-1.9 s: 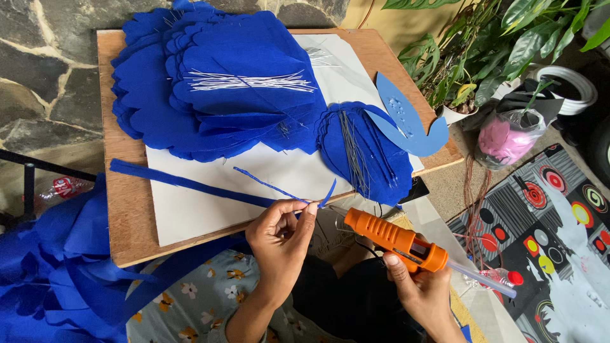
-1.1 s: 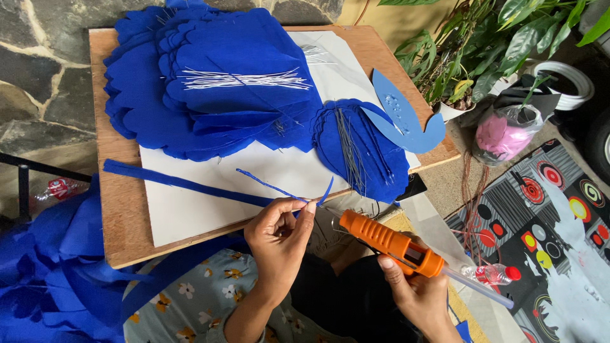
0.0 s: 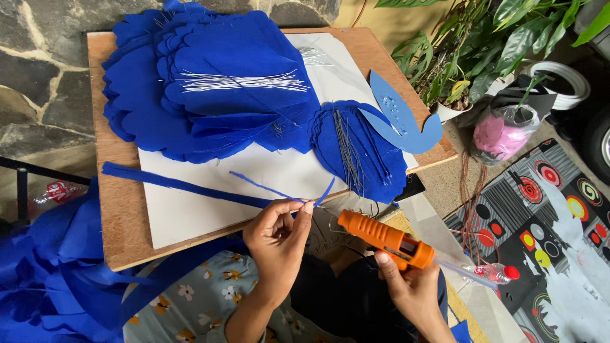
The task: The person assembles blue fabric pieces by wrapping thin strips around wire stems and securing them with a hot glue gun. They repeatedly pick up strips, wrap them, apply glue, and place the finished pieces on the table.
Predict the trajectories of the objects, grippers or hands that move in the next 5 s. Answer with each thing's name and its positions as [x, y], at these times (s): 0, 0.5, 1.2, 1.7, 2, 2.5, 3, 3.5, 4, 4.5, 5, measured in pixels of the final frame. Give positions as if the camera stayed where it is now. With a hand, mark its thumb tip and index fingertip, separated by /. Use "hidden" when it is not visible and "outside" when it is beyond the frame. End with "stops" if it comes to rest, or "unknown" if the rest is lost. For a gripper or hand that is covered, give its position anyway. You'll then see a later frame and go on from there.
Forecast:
orange hot glue gun: [389, 242] [451, 170] [435, 104] [436, 104] stops
wire stem wrapped in blue fabric: [274, 191] [272, 193] [272, 197] [271, 194] [282, 192] [276, 194] [281, 210] [302, 210] [315, 218] [308, 217] [303, 214]
left hand: [308, 207]/[303, 208] [305, 208]/[298, 211] [308, 211]/[301, 214] [305, 209]/[299, 212] [313, 212]/[308, 215] [314, 211]/[307, 215] [315, 223]/[308, 227] [324, 227]/[320, 229] [337, 236]/[337, 231] [328, 228]/[332, 232] [330, 229]/[324, 232]
right hand: [381, 254]/[385, 268] [448, 179]/[429, 178] [421, 111]/[417, 123] [447, 114]/[446, 113] [409, 184]/[379, 184] [341, 227]/[339, 227] [329, 249]/[327, 244] [347, 235]/[347, 232] [367, 238]/[367, 241] [362, 251]/[360, 250] [340, 268]/[341, 264]

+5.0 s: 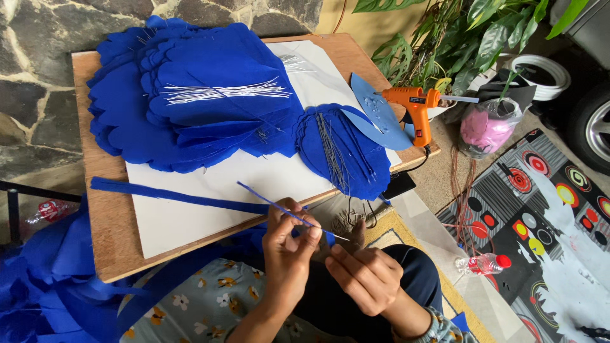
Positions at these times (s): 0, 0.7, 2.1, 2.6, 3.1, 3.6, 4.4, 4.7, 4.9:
wire stem wrapped in blue fabric: [292, 214] [289, 212] [308, 218] [302, 213] [298, 213] [303, 216] [301, 213] [309, 215] [309, 216]
left hand: [319, 227]/[313, 231] [317, 223]/[317, 229] [332, 234]/[331, 237] [327, 228]/[327, 235] [324, 226]/[323, 234] [329, 232]/[328, 237] [324, 231]/[326, 234] [332, 235]/[335, 235] [332, 234]/[332, 233]
right hand: [330, 264]/[331, 260] [330, 263]/[333, 256] [360, 233]/[367, 231] [366, 257]/[357, 208] [331, 256]/[333, 253] [348, 237]/[343, 238] [380, 226]/[356, 223] [350, 237]/[348, 244] [351, 236]/[349, 236]

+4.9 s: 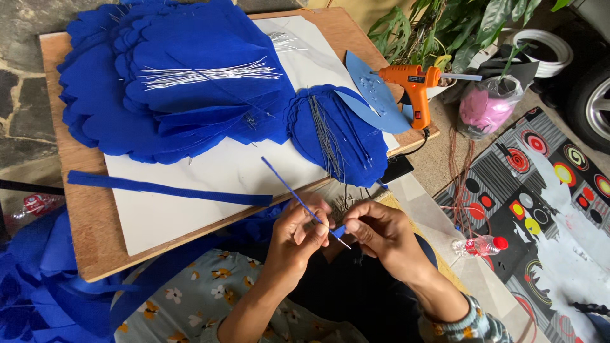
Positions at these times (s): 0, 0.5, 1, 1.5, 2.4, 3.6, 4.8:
wire stem wrapped in blue fabric: [303, 205] [286, 209] [292, 211] [292, 210] [303, 211] [292, 210] [308, 216]
left hand: [327, 224]/[328, 222] [318, 220]/[316, 224] [318, 224]/[316, 226] [316, 221]/[313, 222] [329, 228]/[330, 232] [316, 219]/[315, 223] [330, 227]/[328, 232]
right hand: [348, 225]/[345, 225] [342, 245]/[338, 243] [338, 233]/[336, 238] [335, 238]/[335, 240] [356, 243]/[355, 238] [349, 255]/[344, 259] [367, 236]/[370, 235]

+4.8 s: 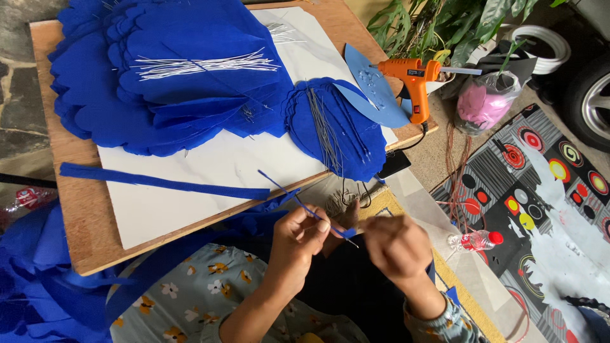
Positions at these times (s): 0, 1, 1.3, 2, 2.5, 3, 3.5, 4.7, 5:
wire stem wrapped in blue fabric: [307, 210] [297, 208] [300, 208] [299, 214] [291, 193] [295, 191] [294, 198] [308, 194] [303, 191]
right hand: [366, 230]/[369, 229] [347, 229]/[347, 232] [356, 228]/[356, 228] [345, 226]/[344, 228] [342, 223]/[335, 231] [338, 220]/[337, 215] [348, 230]/[347, 228] [342, 222]/[339, 229] [341, 224]/[338, 222]

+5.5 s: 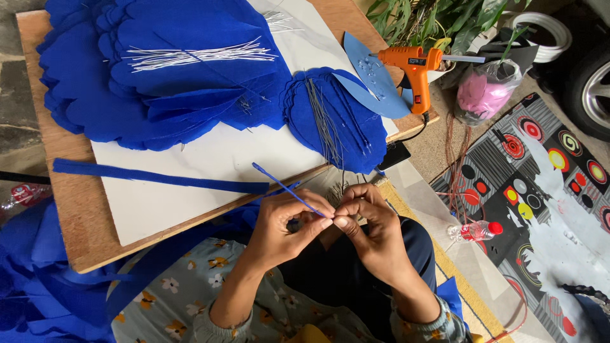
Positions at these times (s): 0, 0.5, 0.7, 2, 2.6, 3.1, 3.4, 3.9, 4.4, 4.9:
orange hot glue gun: [415, 64] [415, 64] [415, 64] [415, 64] [415, 64] [417, 62] [432, 59] [486, 51] [510, 54] [410, 198]
wire stem wrapped in blue fabric: [292, 192] [278, 201] [277, 197] [283, 187] [263, 187] [237, 186] [237, 185] [221, 184] [205, 186] [229, 185]
left hand: [331, 218]/[333, 220] [325, 209]/[328, 210] [322, 208]/[326, 211] [329, 208]/[328, 210] [307, 202]/[302, 204] [288, 196]/[288, 191] [289, 197]/[285, 191] [272, 192]/[269, 186] [262, 190]/[258, 189] [280, 194]/[276, 197]
right hand: [337, 219]/[335, 222] [336, 210]/[336, 209] [337, 211]/[335, 211] [342, 212]/[339, 211] [449, 133]/[453, 127] [403, 82]/[420, 94] [421, 69]/[413, 71] [463, 74]/[451, 66] [486, 70]/[475, 69] [410, 215]/[393, 206]

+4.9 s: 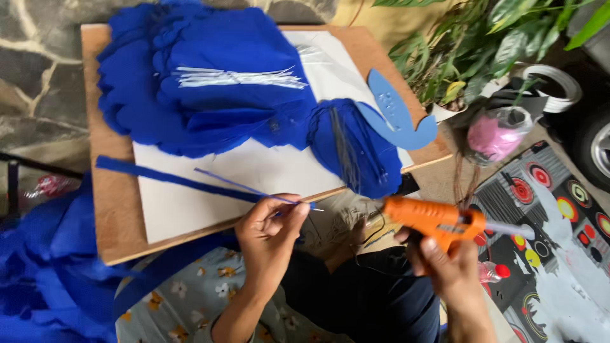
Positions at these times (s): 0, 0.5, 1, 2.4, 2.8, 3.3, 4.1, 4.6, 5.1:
orange hot glue gun: [435, 221] [405, 246] [401, 246] [425, 233] [432, 221] [560, 172] [429, 102] [438, 101] [438, 101]
wire stem wrapped in blue fabric: [257, 192] [269, 205] [271, 207] [283, 204] [296, 210] [330, 221] [292, 209] [285, 201] [293, 206]
left hand: [303, 206]/[299, 209] [315, 214]/[313, 212] [318, 214]/[315, 210] [326, 214]/[322, 219] [335, 216]/[332, 214] [356, 252]/[351, 250] [336, 230]/[333, 224] [329, 216]/[325, 216] [336, 222]/[334, 219]
right hand: [426, 241]/[409, 231] [392, 258]/[386, 252] [391, 258]/[394, 255] [416, 247]/[396, 233] [432, 237]/[408, 224] [544, 172]/[552, 181] [417, 113]/[427, 112] [447, 155]/[443, 159] [353, 221]/[346, 221]

